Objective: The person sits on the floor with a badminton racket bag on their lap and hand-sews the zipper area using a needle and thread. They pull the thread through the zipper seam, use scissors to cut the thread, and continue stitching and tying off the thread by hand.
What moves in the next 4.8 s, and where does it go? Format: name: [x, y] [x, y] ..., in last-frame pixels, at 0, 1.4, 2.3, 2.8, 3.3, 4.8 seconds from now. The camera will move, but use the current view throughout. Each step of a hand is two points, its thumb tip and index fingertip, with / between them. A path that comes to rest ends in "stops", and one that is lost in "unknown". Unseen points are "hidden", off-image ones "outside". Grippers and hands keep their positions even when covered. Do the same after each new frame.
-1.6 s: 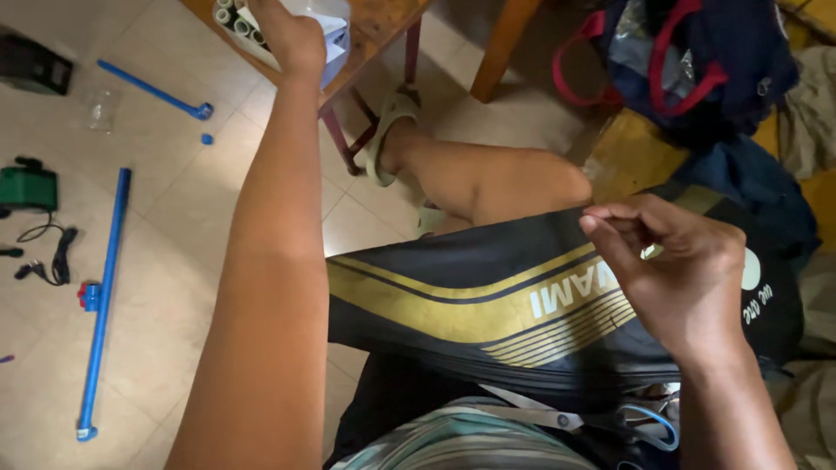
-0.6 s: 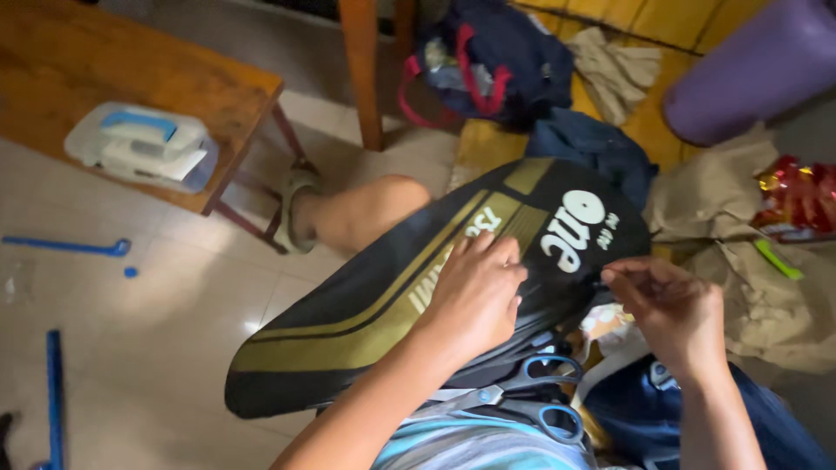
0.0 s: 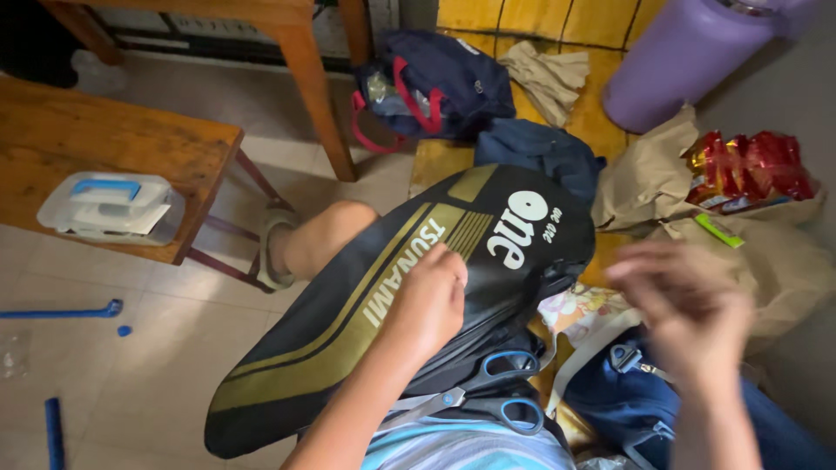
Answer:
left hand: [457, 287]/[461, 282] [503, 287]/[500, 294] [503, 283]/[501, 283] [499, 289]/[501, 287] stops
right hand: [626, 276]/[621, 269] [530, 309]/[526, 296] [533, 317]/[525, 301] [533, 315]/[525, 300] [532, 319]/[522, 303] [538, 312]/[530, 298]

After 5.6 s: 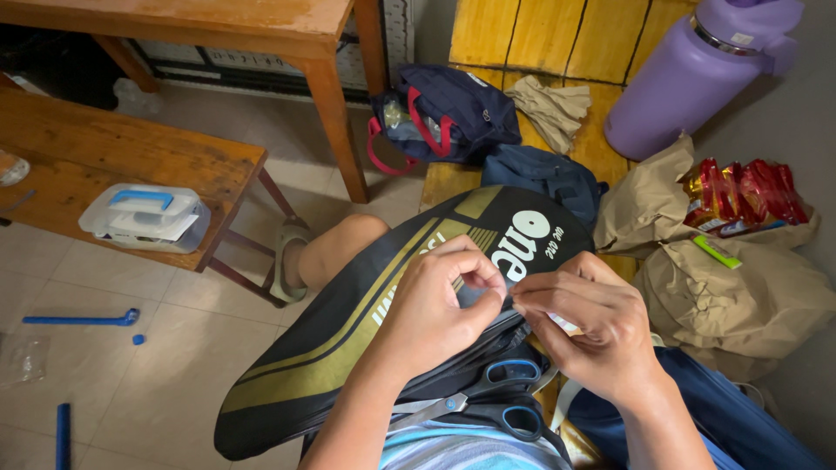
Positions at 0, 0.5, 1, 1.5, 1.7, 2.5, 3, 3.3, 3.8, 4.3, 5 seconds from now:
sewing needle: [509, 296] [509, 299] hidden hidden hidden [579, 262] [754, 276] [815, 255] [623, 206] [785, 226] [573, 202]
thin dark sewing thread: [504, 292] [494, 286] hidden hidden hidden [578, 258] [584, 242] [588, 232] [594, 214] [586, 215] [576, 216]
left hand: [498, 293]/[497, 291] [486, 276]/[481, 278] [188, 315]/[129, 275] [387, 290]/[384, 267] [418, 295]/[419, 278] [578, 250]/[570, 248] [197, 106]/[198, 114] [168, 115]/[159, 106] [559, 211]/[556, 225] [173, 70]/[182, 74] [568, 226]/[556, 219]
right hand: [532, 320]/[521, 301] [528, 317]/[521, 304] [492, 323]/[486, 317] [480, 333]/[476, 329] [478, 329]/[475, 325] [591, 276]/[586, 265] [786, 292]/[778, 275] [819, 266]/[818, 252] [644, 216]/[638, 206] [812, 237]/[811, 218] [600, 207]/[587, 191]

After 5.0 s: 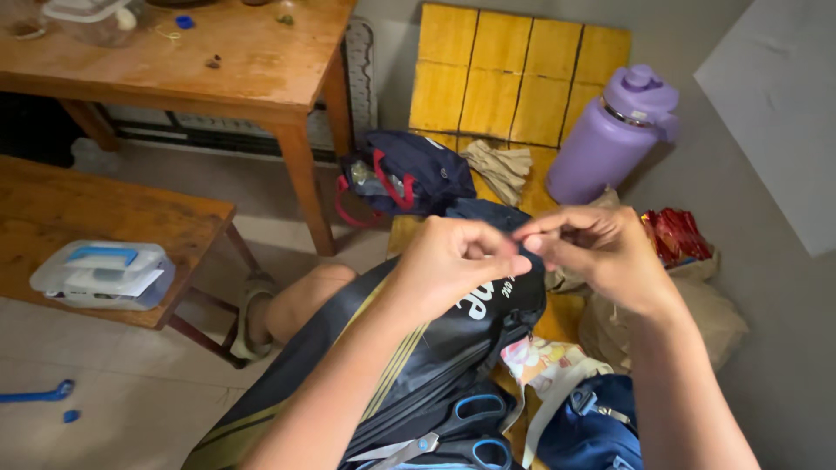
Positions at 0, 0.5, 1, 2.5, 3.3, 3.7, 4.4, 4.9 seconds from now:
sewing needle: [517, 240] [533, 241] [617, 224] hidden [547, 276] [530, 287] hidden hidden
thin dark sewing thread: [520, 251] [478, 229] [492, 216] hidden [537, 279] [525, 290] [532, 304] [537, 302]
left hand: [513, 257]/[504, 253] [426, 215]/[425, 227] [371, 205]/[371, 214] [294, 223]/[286, 227] [509, 278]/[508, 246] [515, 296]/[508, 263] [520, 306]/[525, 302] [530, 315]/[530, 302]
right hand: [539, 243]/[528, 231] [554, 238]/[539, 229] [636, 228]/[628, 215] [777, 238]/[745, 233] [571, 276]/[582, 233] [549, 289]/[567, 248] [547, 308]/[572, 227] [547, 300]/[552, 240]

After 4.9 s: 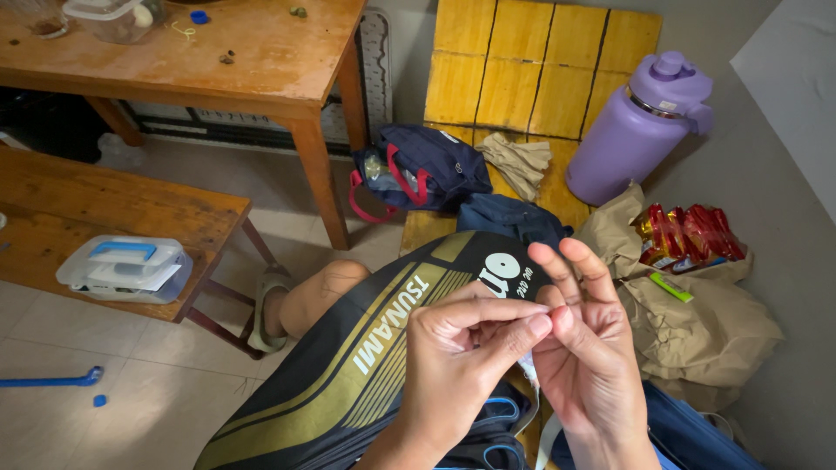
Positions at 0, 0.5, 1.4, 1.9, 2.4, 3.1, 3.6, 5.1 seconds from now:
thin dark sewing thread: [551, 312] [550, 322] [550, 325] [542, 328] [529, 326] [524, 327] [527, 330] hidden
left hand: [543, 327]/[543, 312] [538, 330]/[539, 328] [537, 328]/[539, 320] [527, 329]/[534, 319] [515, 324]/[524, 317] [515, 321]/[520, 318] [514, 322]/[522, 324] [300, 280]/[306, 267]
right hand: [562, 311]/[569, 246] [562, 328]/[557, 311] [549, 341]/[541, 330] [539, 345]/[535, 341] [530, 342]/[530, 333] [525, 345]/[526, 336] [525, 345]/[529, 336] [777, 216]/[779, 221]

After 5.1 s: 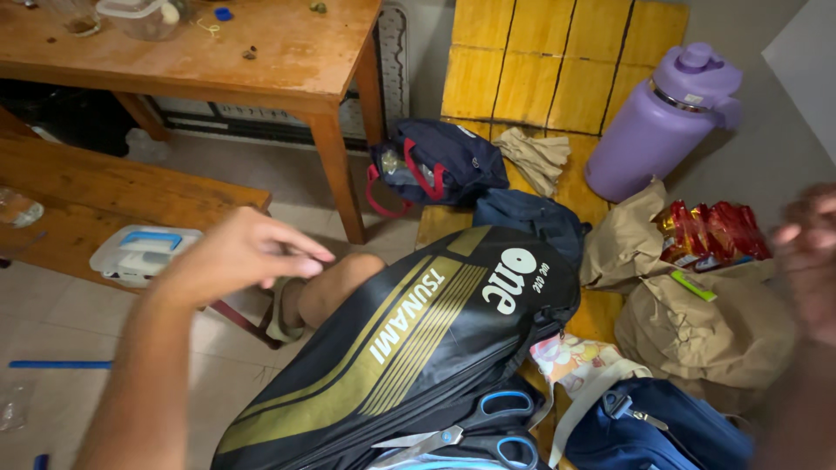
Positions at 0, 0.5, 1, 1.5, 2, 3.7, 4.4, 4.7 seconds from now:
sewing needle: hidden hidden hidden hidden [533, 221] hidden [537, 271] [541, 268]
thin dark sewing thread: hidden hidden hidden hidden [527, 228] hidden [535, 267] [539, 263]
left hand: [320, 270]/[326, 258] [227, 267]/[239, 248] [205, 251]/[215, 231] [489, 190]/[490, 152] [517, 238]/[524, 219] [445, 297]/[448, 292] [531, 270]/[534, 247] [535, 260]/[533, 247]

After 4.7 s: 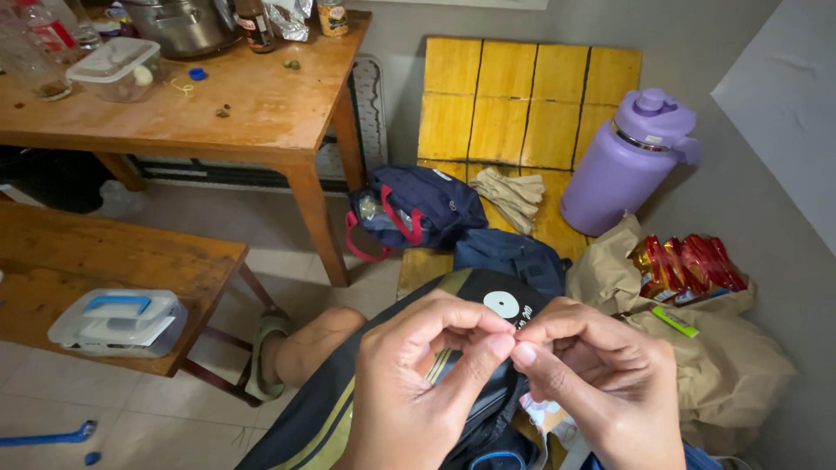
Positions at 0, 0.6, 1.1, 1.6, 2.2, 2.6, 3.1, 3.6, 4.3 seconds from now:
sewing needle: [516, 339] [506, 332] [516, 337] [534, 356] [540, 360] stops
thin dark sewing thread: [512, 338] [500, 331] [506, 336] [529, 359] [536, 363] stops
left hand: [505, 341]/[502, 327] [494, 331]/[487, 320] [494, 338]/[481, 323] [524, 365]/[518, 352] [527, 365]/[524, 353] stops
right hand: [525, 355]/[521, 346] [521, 344]/[519, 328] [533, 346]/[530, 334] [549, 365]/[549, 350] [558, 372]/[555, 359] [559, 371]/[556, 358] [559, 369]/[554, 357] [559, 367]/[555, 356] [560, 374]/[558, 359]

